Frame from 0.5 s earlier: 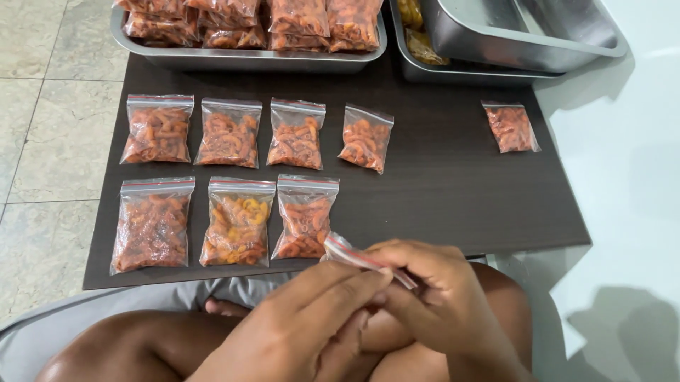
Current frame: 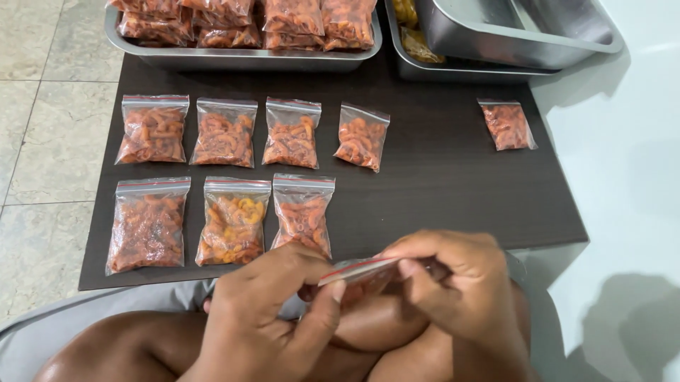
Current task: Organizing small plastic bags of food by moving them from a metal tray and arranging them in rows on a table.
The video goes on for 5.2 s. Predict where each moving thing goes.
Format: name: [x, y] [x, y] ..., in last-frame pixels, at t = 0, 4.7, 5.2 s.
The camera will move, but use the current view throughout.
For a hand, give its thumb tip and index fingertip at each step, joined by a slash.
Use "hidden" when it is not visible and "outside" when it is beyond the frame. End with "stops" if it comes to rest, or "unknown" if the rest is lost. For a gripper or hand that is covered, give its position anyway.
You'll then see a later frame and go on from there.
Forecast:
small zip bag of orange-red snacks: [363, 281] [312, 187] [312, 187]
small zip bag of orange-red snacks: [508, 125] hidden [374, 207]
left hand: [332, 293]/[338, 279] [208, 250]/[213, 241] [257, 303]/[248, 219]
right hand: [408, 270]/[392, 260] [417, 168]/[406, 154] [391, 172]/[378, 170]

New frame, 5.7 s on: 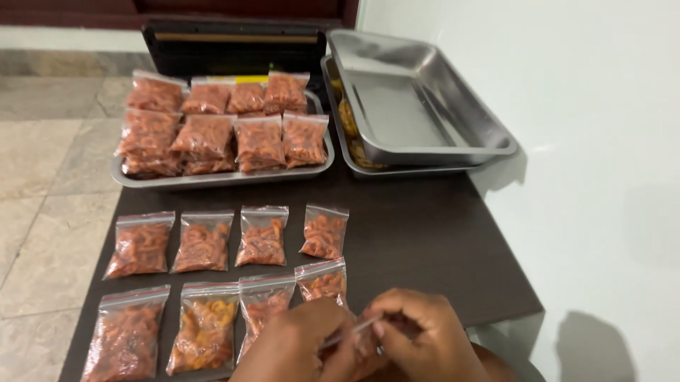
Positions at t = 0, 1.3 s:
left hand: [347, 341]/[343, 353] [344, 348]/[364, 318]

